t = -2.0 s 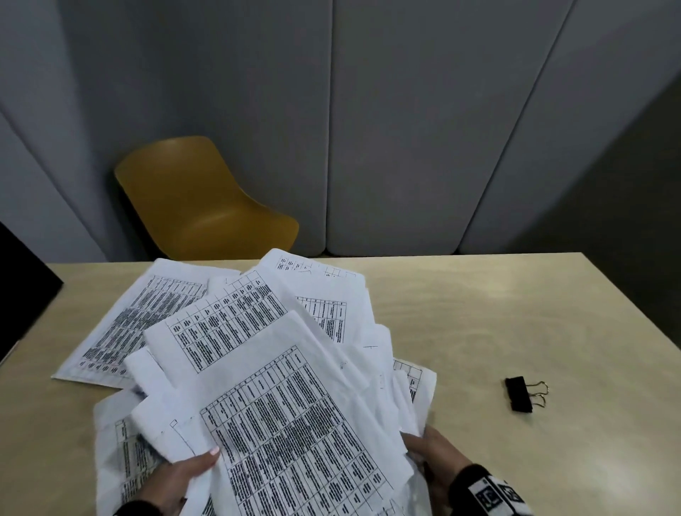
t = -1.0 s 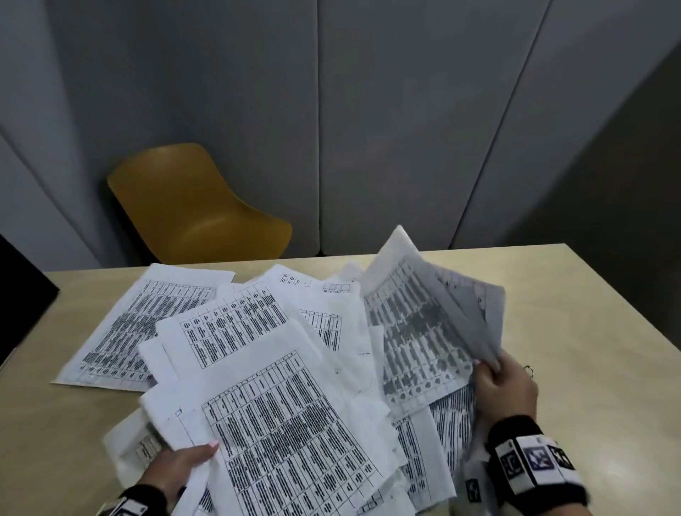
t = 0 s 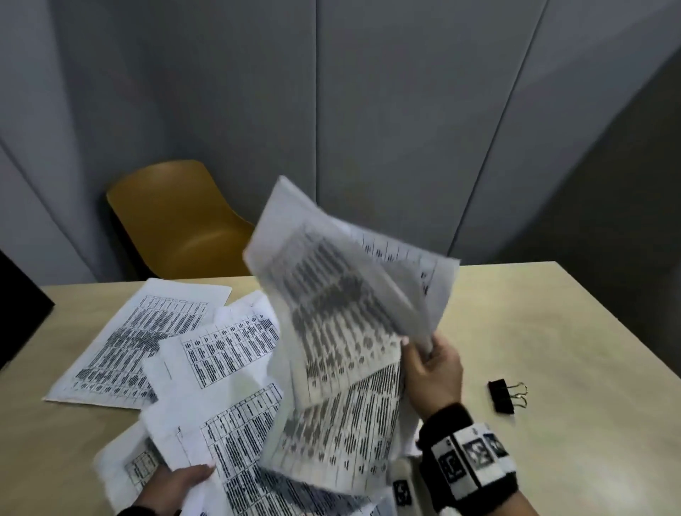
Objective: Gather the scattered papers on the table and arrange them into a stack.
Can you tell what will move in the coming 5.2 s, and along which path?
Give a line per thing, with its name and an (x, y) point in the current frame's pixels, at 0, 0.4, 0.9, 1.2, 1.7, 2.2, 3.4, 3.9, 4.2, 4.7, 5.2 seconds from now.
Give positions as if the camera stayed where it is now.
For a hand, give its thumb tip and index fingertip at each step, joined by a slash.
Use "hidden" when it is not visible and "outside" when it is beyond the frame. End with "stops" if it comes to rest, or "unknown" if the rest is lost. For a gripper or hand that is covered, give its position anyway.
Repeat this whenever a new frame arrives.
stack of printed papers: (234, 420) (268, 408) (277, 415) (275, 408) (267, 404) (272, 407) (274, 418) (259, 462) (270, 433) (283, 435) (291, 424)
small bunch of printed sheets: (343, 340) (305, 416) (293, 429) (284, 423) (278, 420) (279, 422) (283, 428) hidden hidden hidden hidden
small bunch of printed sheets: hidden (390, 347) (385, 347) (387, 351) (397, 353) (394, 362) (429, 240) (337, 291) (316, 410) (304, 432) (313, 437)
left hand: (215, 469)/(210, 453) (212, 452)/(210, 443) (224, 472)/(216, 448) (214, 470)/(210, 444) (210, 469)/(210, 455) (214, 470)/(213, 455) (215, 471)/(212, 452) (219, 471)/(213, 449) (211, 474)/(208, 457) (227, 472)/(219, 453) (221, 477)/(218, 458)
right hand: (406, 343)/(403, 342) (371, 440)/(362, 404) (396, 376)/(428, 355) (390, 391)/(417, 366) (410, 390)/(421, 396) (387, 401)/(419, 365) (455, 290)/(463, 286) (391, 299)/(404, 281) (378, 386)/(373, 369) (354, 416)/(374, 374) (391, 385)/(395, 393)

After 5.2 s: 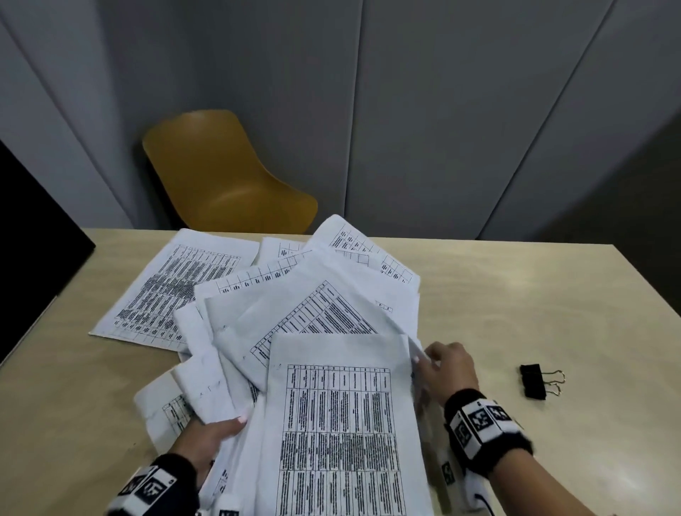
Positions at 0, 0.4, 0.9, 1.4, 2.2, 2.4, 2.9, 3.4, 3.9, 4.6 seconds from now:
stack of printed papers: (314, 383) (314, 382) (337, 377) (378, 378) (390, 374) (390, 371) (383, 378) (382, 379) (380, 377) (364, 382)
printed paper sheet: (170, 290) (170, 290) (170, 290) (170, 290) (245, 341) (243, 351) (243, 422) (252, 384) (268, 358) hidden
left hand: (246, 423)/(244, 405) (245, 421)/(246, 409) (266, 417)/(273, 406) (241, 366)/(243, 353) (252, 391)/(242, 362) (263, 408)/(252, 364) (243, 394)/(205, 359) (257, 389)/(211, 352) (279, 384)/(272, 382) (293, 372)/(294, 373)
right hand: (417, 357)/(420, 366) (414, 416)/(422, 413) (392, 406)/(403, 381) (434, 404)/(434, 391) (445, 395)/(449, 404) (441, 399)/(441, 408) (441, 404)/(446, 414) (429, 402)/(433, 401) (429, 392)/(440, 396) (425, 410)/(437, 397)

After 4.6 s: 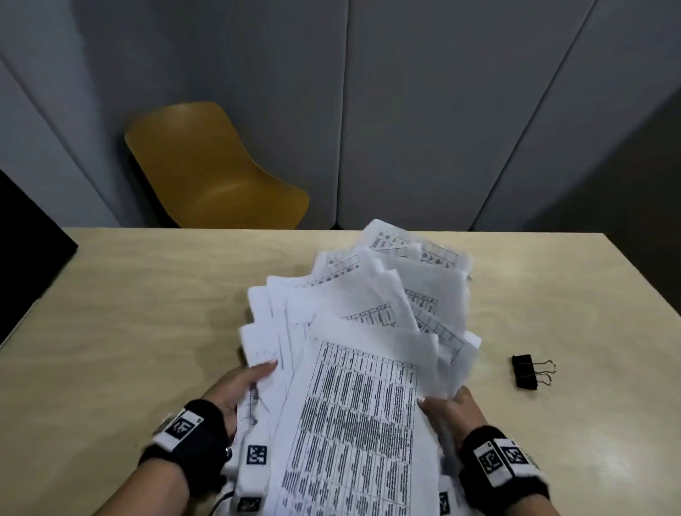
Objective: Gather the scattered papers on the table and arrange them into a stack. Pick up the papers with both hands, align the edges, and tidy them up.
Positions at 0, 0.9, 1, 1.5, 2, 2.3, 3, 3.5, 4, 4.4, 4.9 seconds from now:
stack of printed papers: (356, 378) (334, 380) (334, 374) (344, 221) (339, 250) (339, 236) (340, 285) (344, 283) (336, 266) (341, 263) (333, 266)
left hand: (283, 371)/(285, 371) (278, 405)/(269, 386) (276, 393)/(265, 378) (268, 303)/(243, 276) (269, 355)/(268, 323) (262, 319)/(255, 294) (262, 353)/(257, 311) (249, 351)/(246, 299) (265, 305)/(255, 289) (253, 308)/(248, 297) (251, 315)/(239, 297)
right hand: (418, 404)/(430, 391) (389, 396)/(400, 389) (392, 389)/(405, 381) (408, 314)/(410, 297) (406, 319)/(421, 282) (415, 316)/(429, 300) (405, 343)/(416, 307) (424, 309)/(429, 292) (413, 297)/(416, 284) (415, 324)/(411, 324) (425, 316)/(418, 304)

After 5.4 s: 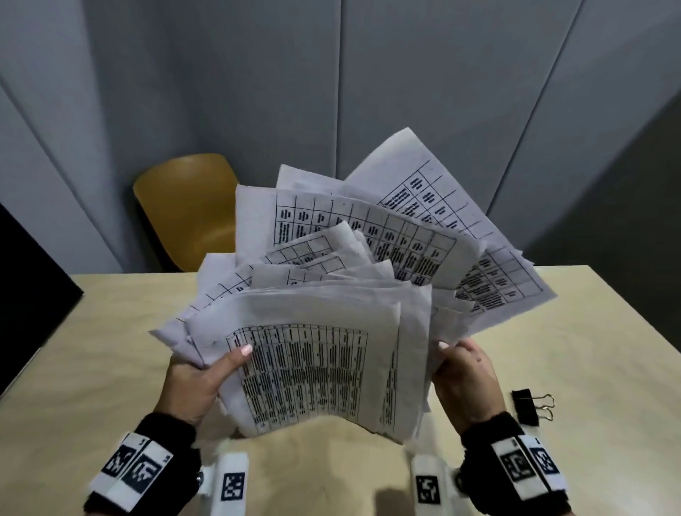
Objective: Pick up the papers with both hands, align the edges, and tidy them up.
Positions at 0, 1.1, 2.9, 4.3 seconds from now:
stack of printed papers: (335, 303) (315, 326) (341, 336) (348, 321)
left hand: (246, 349)/(245, 338) (238, 358)/(235, 350) (267, 346)/(263, 331) (245, 407)/(260, 357)
right hand: (432, 348)/(432, 341) (423, 350)/(424, 353) (412, 420)/(409, 386) (410, 370)/(413, 326)

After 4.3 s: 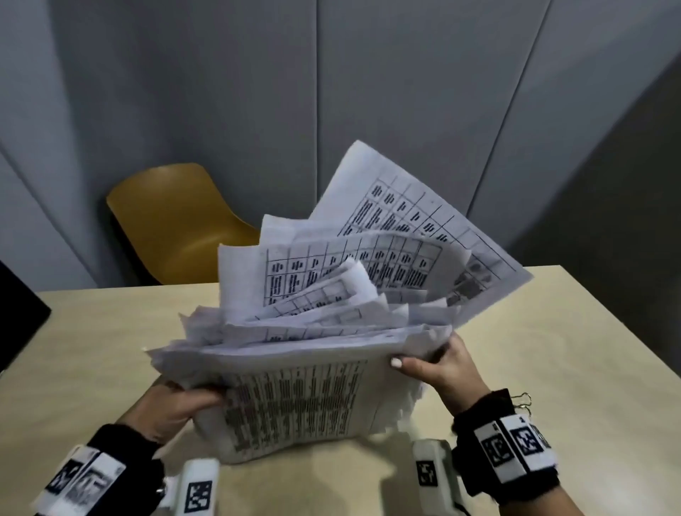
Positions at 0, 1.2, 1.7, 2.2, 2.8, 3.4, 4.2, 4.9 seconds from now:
stack of printed papers: (325, 330) (323, 333) (330, 352) (335, 346) (336, 337) (329, 327) (337, 341) (330, 353)
left hand: (219, 424)/(236, 371) (259, 384)/(243, 342) (267, 390)/(249, 346) (270, 368)/(262, 354) (248, 372)/(235, 337) (221, 358)/(194, 348) (210, 354)/(210, 355) (279, 294)/(319, 274)
right hand: (388, 376)/(391, 332) (382, 372)/(386, 340) (380, 400)/(388, 357) (384, 369)/(383, 350) (402, 358)/(397, 333) (388, 341)/(399, 330) (399, 338)/(405, 323) (381, 341)/(374, 321)

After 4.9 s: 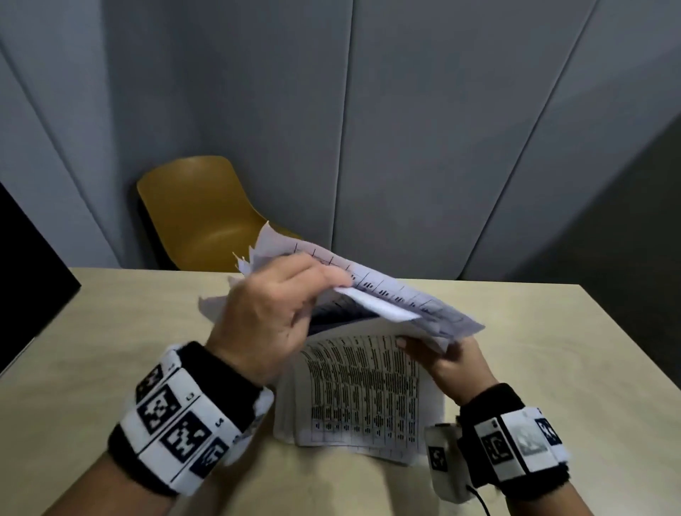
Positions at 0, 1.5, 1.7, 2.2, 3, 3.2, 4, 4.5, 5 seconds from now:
stack of printed papers: (351, 346) (331, 342) (333, 342) (340, 344) (325, 340) (326, 343) (327, 339) (321, 341) (321, 344)
left hand: (309, 284)/(347, 269) (273, 352)/(279, 347) (273, 353)/(276, 343) (292, 357)/(278, 329) (271, 345)/(276, 339) (274, 346)/(273, 333) (273, 351)/(273, 332) (273, 355)/(280, 339) (282, 356)/(279, 330)
right hand: (398, 340)/(395, 319) (421, 381)/(428, 338) (434, 370)/(429, 355) (431, 280)/(401, 276) (440, 391)/(429, 363) (425, 384)/(427, 358) (468, 296)/(463, 291) (436, 311)/(432, 288) (476, 303)/(464, 301)

